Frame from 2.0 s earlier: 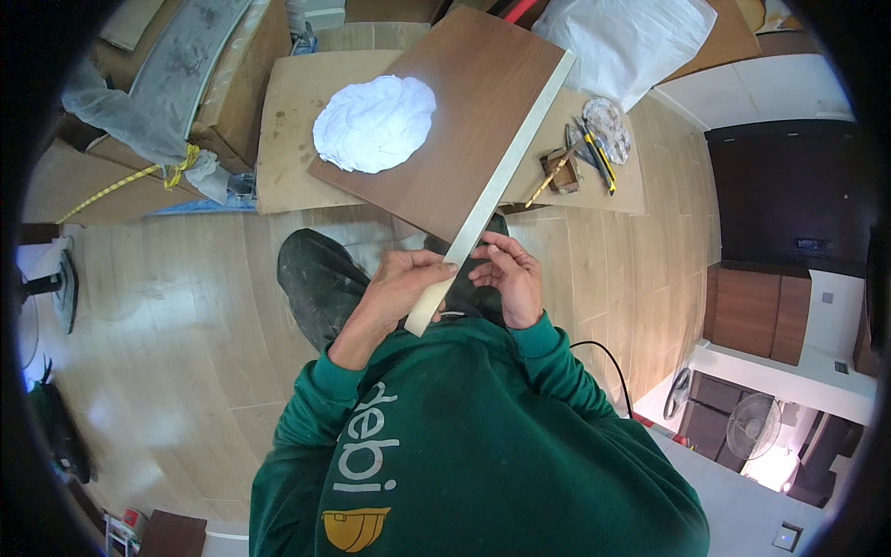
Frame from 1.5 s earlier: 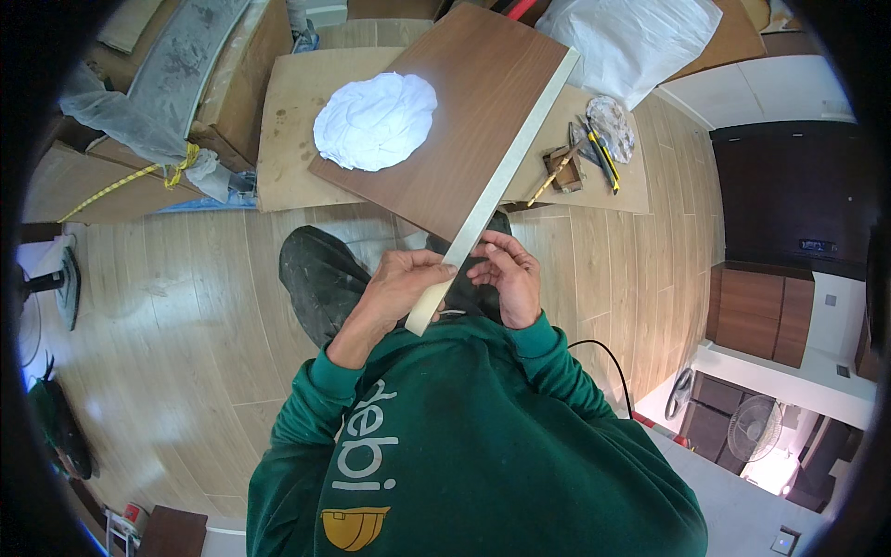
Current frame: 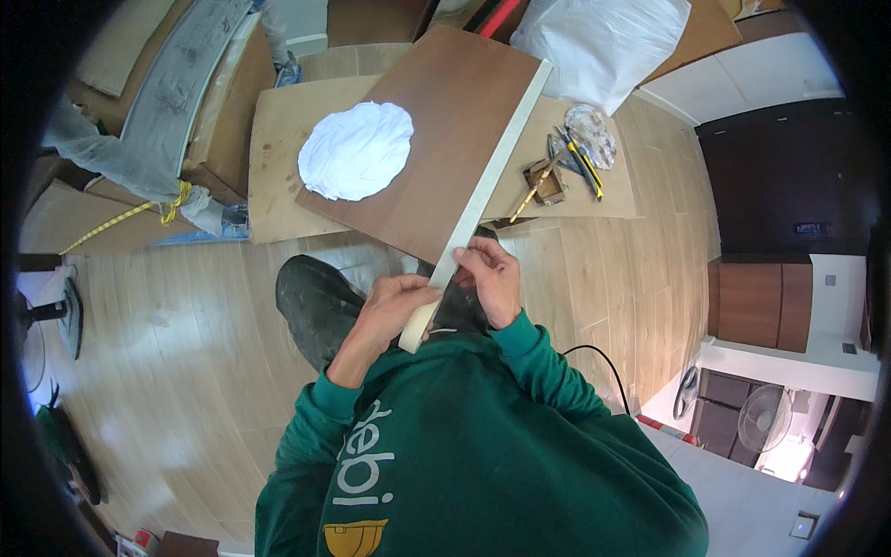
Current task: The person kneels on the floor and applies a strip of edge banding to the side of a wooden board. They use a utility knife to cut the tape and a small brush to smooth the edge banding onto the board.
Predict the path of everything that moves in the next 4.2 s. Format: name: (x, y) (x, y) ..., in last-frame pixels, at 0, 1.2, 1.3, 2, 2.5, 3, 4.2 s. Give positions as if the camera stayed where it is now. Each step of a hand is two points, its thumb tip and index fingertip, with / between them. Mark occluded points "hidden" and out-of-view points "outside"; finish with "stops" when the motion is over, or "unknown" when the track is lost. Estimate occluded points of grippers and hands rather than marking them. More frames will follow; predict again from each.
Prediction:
roll of masking tape: (419, 323) (422, 300) (423, 301) (427, 308) (432, 290) stops
yellow and black utility knife: (582, 166) (571, 151) (571, 150) (520, 282) (491, 307) (481, 312) (474, 308)
left hand: (439, 289)/(439, 295) (420, 262)/(424, 282) (420, 262)/(424, 280) (429, 277)/(431, 277) (443, 285)/(434, 269) stops
right hand: (462, 247)/(462, 243) (572, 162)/(581, 156) (568, 164)/(578, 156) (527, 288)/(516, 261) (508, 301)/(496, 273) (508, 309)/(496, 281) (499, 305)/(486, 279)

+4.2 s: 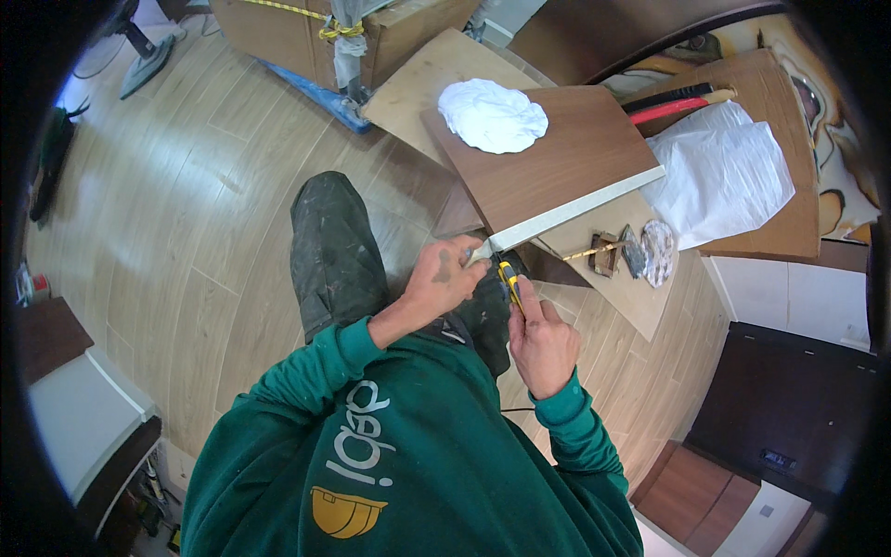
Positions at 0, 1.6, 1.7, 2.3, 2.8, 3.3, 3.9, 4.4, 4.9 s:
roll of masking tape: (472, 260) (461, 271) (458, 266) (513, 175) (505, 112) (474, 69) stops
yellow and black utility knife: (510, 281) (615, 335) (618, 332) (649, 286) (641, 284) (644, 294) stops
small wooden-handled brush: (593, 251) (593, 251) (593, 251) (593, 251) (593, 251) (593, 251) (591, 252) (660, 279) (645, 274)
left hand: (486, 263)/(482, 248) (479, 240)/(465, 231) (470, 243)/(455, 229) (534, 217)/(538, 158) (521, 101)/(511, 68) (461, 85)/(463, 58) (343, 220)/(333, 207) (356, 228)/(345, 215) (361, 237)/(354, 225)
right hand: (517, 310)/(524, 278) (609, 346)/(616, 335) (611, 346)/(618, 335) (639, 291)/(648, 288) (629, 289)/(645, 287) (613, 288)/(619, 279) (582, 261)/(586, 246) (647, 275)/(656, 269) (639, 275)/(643, 269)

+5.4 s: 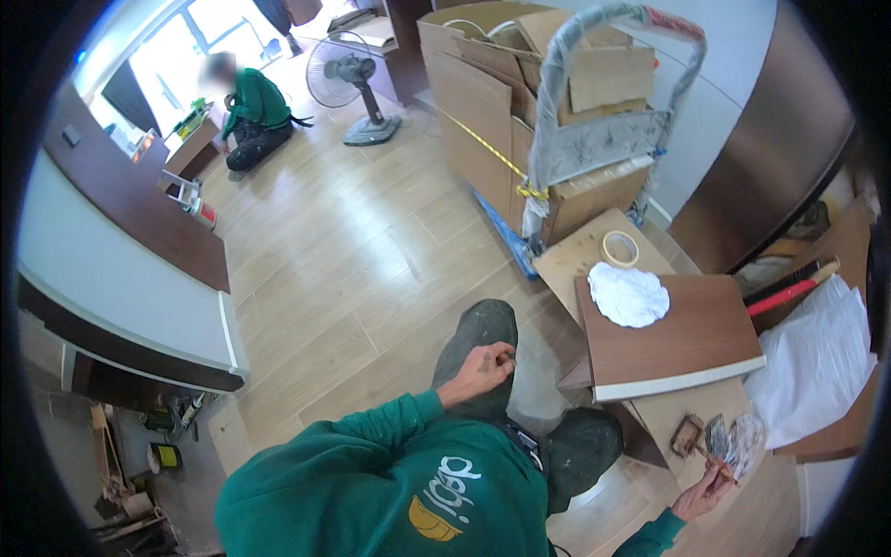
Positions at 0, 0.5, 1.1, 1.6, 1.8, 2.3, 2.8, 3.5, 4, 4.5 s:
small wooden-handled brush: (716, 464) (717, 469) (676, 468) (662, 457) (650, 452) (645, 449) (646, 448) (645, 447) (632, 453) (611, 456)
left hand: (511, 364)/(510, 352) (510, 363)/(508, 352) (571, 399)/(579, 381) (570, 421)/(589, 390) (562, 412)/(577, 387) (540, 401)/(546, 385) (536, 401)/(540, 388) stops
right hand: (716, 467)/(722, 461) (727, 492)/(728, 483) (683, 491)/(686, 479) (661, 470)/(667, 461) (648, 464)/(654, 455) (639, 456)/(645, 449) (638, 456)/(644, 449) (634, 459)/(640, 451) (617, 467)/(618, 460) (602, 470)/(604, 462)

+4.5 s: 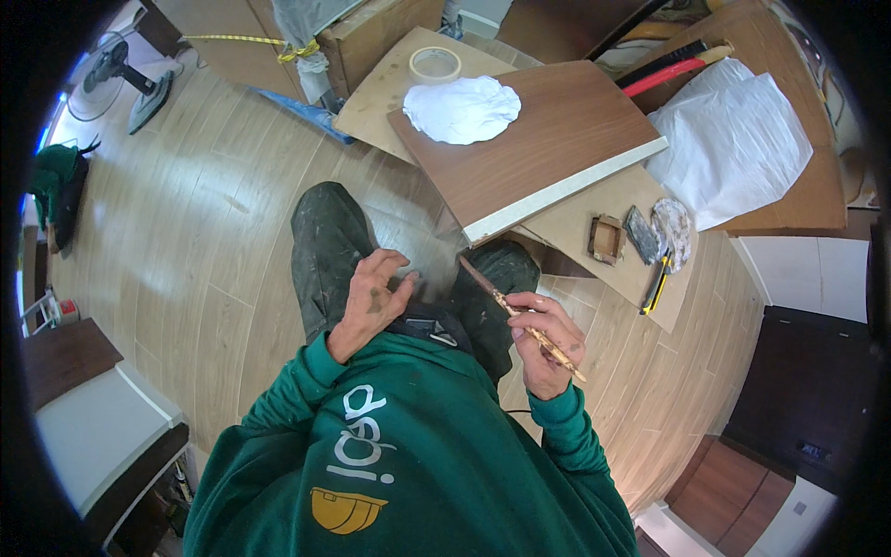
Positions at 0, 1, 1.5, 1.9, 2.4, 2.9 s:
small wooden-handled brush: (522, 319) (661, 285) (642, 261) (636, 244) stops
left hand: (410, 276)/(405, 262) (411, 275)/(407, 262) (408, 274)/(403, 263) (412, 274)/(407, 264) (403, 271)/(398, 259) (329, 188)/(326, 167)
right hand: (523, 325)/(520, 316) (665, 291)/(660, 287) (644, 257)/(637, 260) (634, 237)/(626, 241) (646, 258)/(630, 260) (564, 321)/(559, 301)

